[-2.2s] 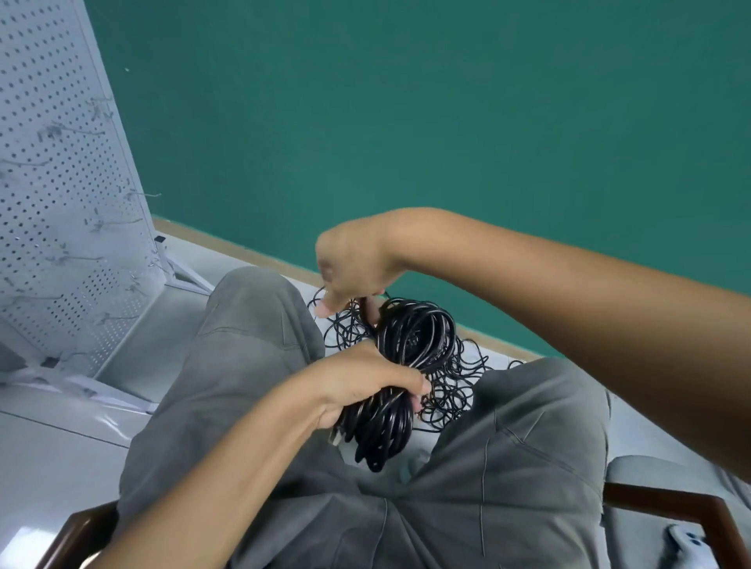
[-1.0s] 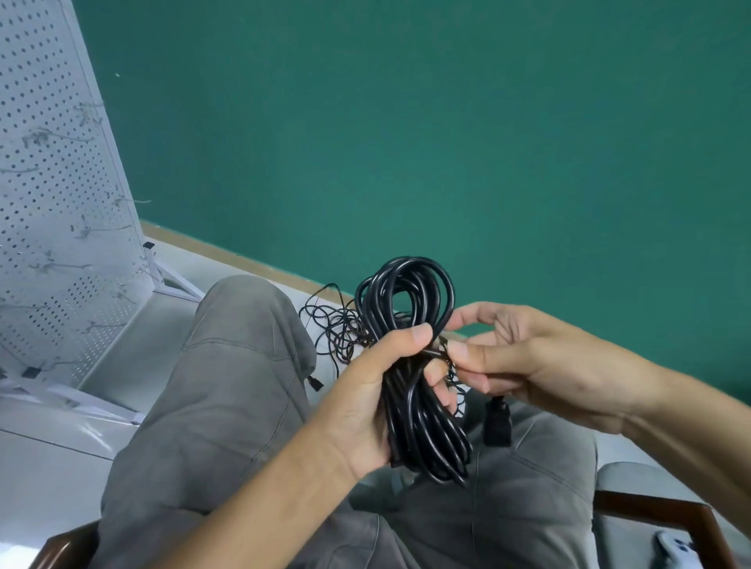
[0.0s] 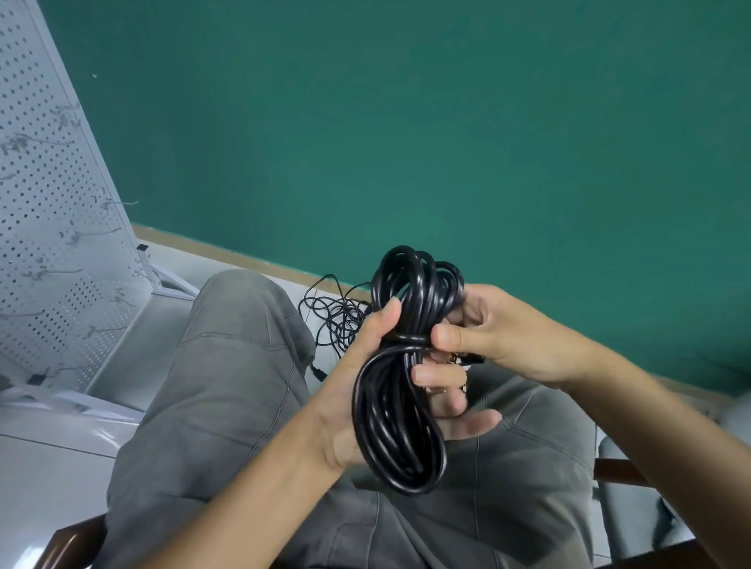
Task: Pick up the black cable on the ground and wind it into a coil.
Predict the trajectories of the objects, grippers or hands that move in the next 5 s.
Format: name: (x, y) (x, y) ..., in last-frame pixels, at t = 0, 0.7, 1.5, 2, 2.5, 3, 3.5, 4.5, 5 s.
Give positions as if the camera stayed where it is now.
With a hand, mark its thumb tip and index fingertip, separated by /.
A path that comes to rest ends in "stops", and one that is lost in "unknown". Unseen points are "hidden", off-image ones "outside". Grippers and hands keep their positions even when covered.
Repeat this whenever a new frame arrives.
thick black coiled power cable: (407, 364) (429, 348) (418, 339) (416, 366) (408, 374) (372, 340) (400, 367) (401, 366) (405, 374)
left hand: (422, 306)/(455, 347) (427, 311)/(456, 320) (464, 333)/(462, 340) (473, 376)/(473, 365) (465, 361)/(457, 383) (414, 308)/(416, 344) (444, 344)/(451, 378) (462, 359)/(455, 371) (435, 356)/(466, 379)
right hand: (422, 332)/(411, 326) (439, 321)/(458, 319) (448, 304)/(457, 260) (441, 350)/(432, 299) (447, 305)/(424, 310) (465, 338)/(451, 321) (473, 357)/(463, 325) (461, 346)/(439, 309) (473, 328)/(458, 313)

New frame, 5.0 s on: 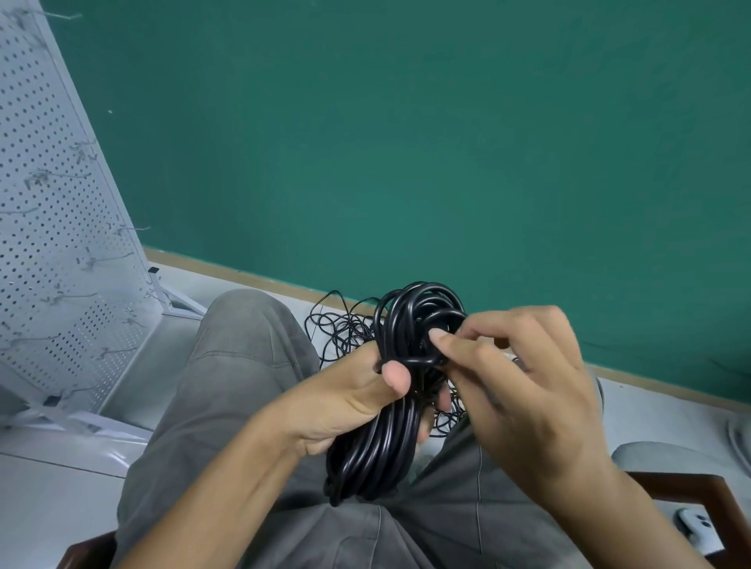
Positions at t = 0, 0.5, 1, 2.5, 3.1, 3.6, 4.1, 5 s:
thick black coiled power cable: (397, 387) (405, 394) (410, 366) (381, 365) (382, 251) (336, 195) (258, 239) (194, 350)
left hand: (416, 370)/(456, 391) (431, 365)/(454, 384) (476, 353)/(429, 282) (408, 289)/(411, 283) (392, 166)/(388, 198) (327, 131)/(332, 158) (269, 213)/(268, 207) (211, 324)/(209, 317)
right hand: (462, 341)/(447, 328) (454, 351)/(451, 333) (472, 345)/(457, 340) (424, 313)/(412, 292) (389, 222)/(410, 179) (338, 175)/(338, 136) (306, 244)/(308, 241) (319, 317)/(319, 319)

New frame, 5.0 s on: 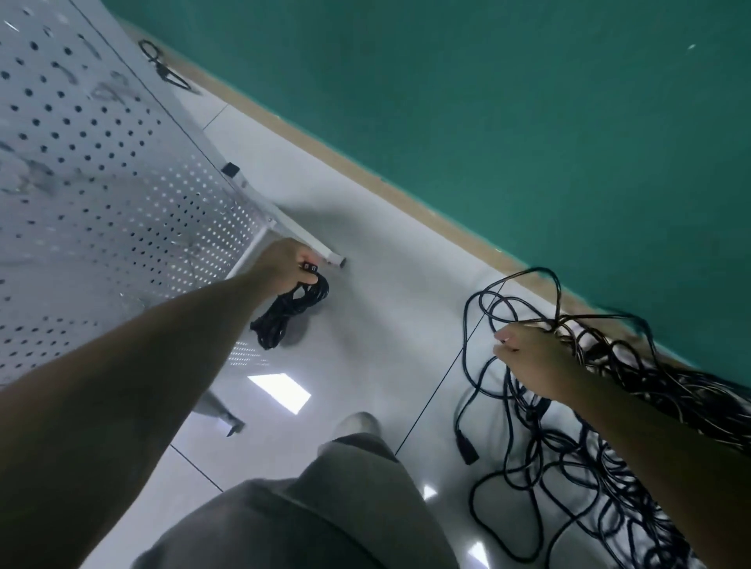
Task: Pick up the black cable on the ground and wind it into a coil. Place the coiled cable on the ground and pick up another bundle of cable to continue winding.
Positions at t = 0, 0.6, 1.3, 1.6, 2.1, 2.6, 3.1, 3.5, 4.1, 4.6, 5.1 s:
long black power cable: (542, 275) (542, 275) (549, 275) (576, 261) hidden hidden hidden hidden hidden hidden hidden
left hand: (313, 283)/(313, 266) (347, 280)/(337, 265) (469, 323)/(453, 316) (475, 314)/(467, 306) outside unknown
right hand: (500, 345)/(497, 339) (501, 332)/(498, 325) (529, 306)/(549, 292) (593, 272)/(563, 282) unknown

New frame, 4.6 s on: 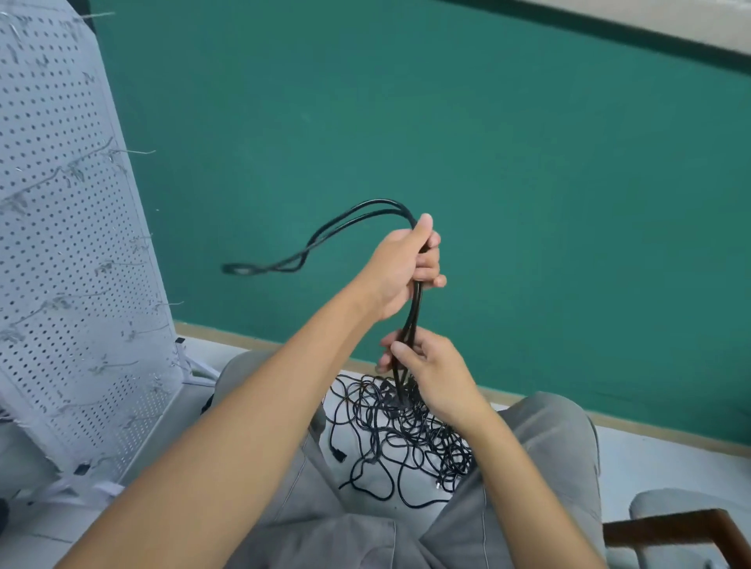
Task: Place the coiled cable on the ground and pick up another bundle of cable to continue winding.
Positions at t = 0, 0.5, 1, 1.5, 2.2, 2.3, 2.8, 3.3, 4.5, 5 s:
long black power cable: (417, 287) (446, 280) (444, 315) (443, 291) (434, 289) (432, 285) (452, 298) (424, 293) (427, 269) (420, 282)
left hand: (429, 214)/(434, 246) (427, 317)/(454, 357) (466, 248)/(469, 266) (419, 297)/(461, 342) (452, 202)/(452, 224) (446, 201)/(459, 232) (469, 327)/(464, 324) (442, 245)/(448, 261) (380, 208)/(386, 235) (364, 236)/(400, 253)
right hand: (393, 344)/(386, 344) (462, 221)/(451, 228) (455, 326)/(402, 344) (467, 226)/(453, 240) (431, 315)/(405, 335) (431, 310)/(420, 332) (472, 213)/(457, 232) (438, 302)/(394, 317) (416, 290)/(412, 271) (413, 301)/(406, 309)

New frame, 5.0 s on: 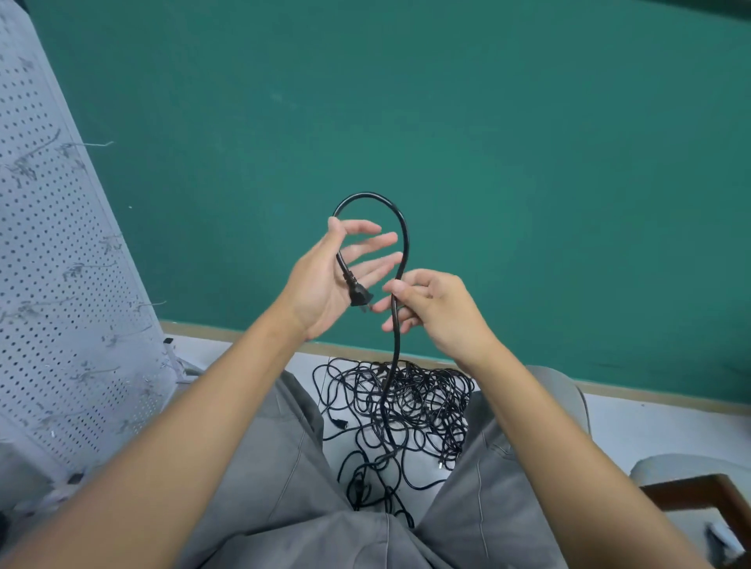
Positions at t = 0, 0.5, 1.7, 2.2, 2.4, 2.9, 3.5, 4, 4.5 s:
long black power cable: (402, 264) (399, 273) (356, 338) (272, 339) (239, 347) (276, 360) (338, 352) (323, 340) (357, 353)
left hand: (337, 218)/(378, 235) (350, 214)/(408, 234) (348, 322)/(353, 364) (255, 298)/(268, 324) (215, 296)/(229, 318) (253, 316)/(284, 339) (335, 330)/(339, 368) (324, 324)/(324, 358) (360, 346)/(384, 354)
right hand: (396, 285)/(390, 294) (396, 304)/(388, 327) (377, 271)/(355, 299) (317, 359)/(299, 403) (307, 401)/(305, 422) (339, 384)/(315, 382) (341, 350)/(370, 347) (363, 355)/(361, 357) (380, 328)/(376, 332)

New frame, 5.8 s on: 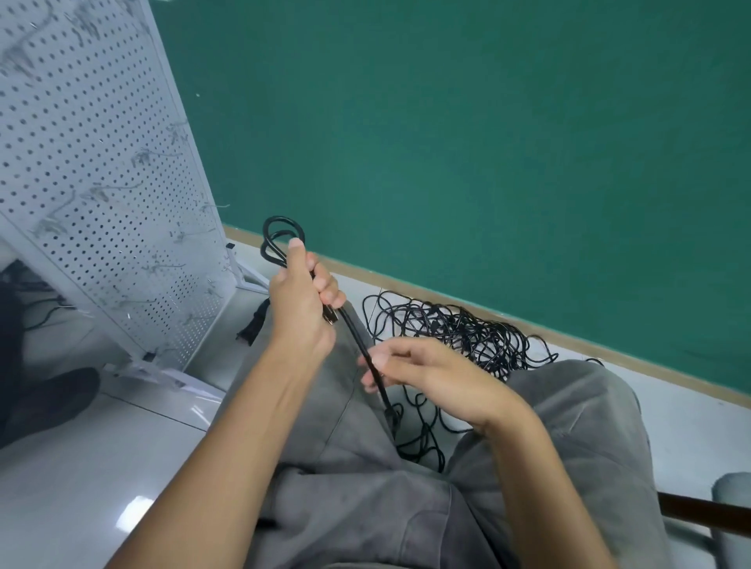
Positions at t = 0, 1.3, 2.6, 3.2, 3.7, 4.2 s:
long black power cable: (307, 276) (409, 300) (402, 287) (427, 297) (415, 298) (318, 280)
left hand: (299, 240)/(312, 267) (418, 280)/(411, 324) (415, 273)/(400, 314) (445, 294)/(449, 320) (438, 287)/(439, 332) (308, 245)/(329, 270)
right hand: (375, 358)/(366, 366) (414, 314)/(436, 308) (441, 310)/(440, 307) (455, 280)/(455, 283) (439, 282)/(443, 285) (391, 321)/(369, 355)

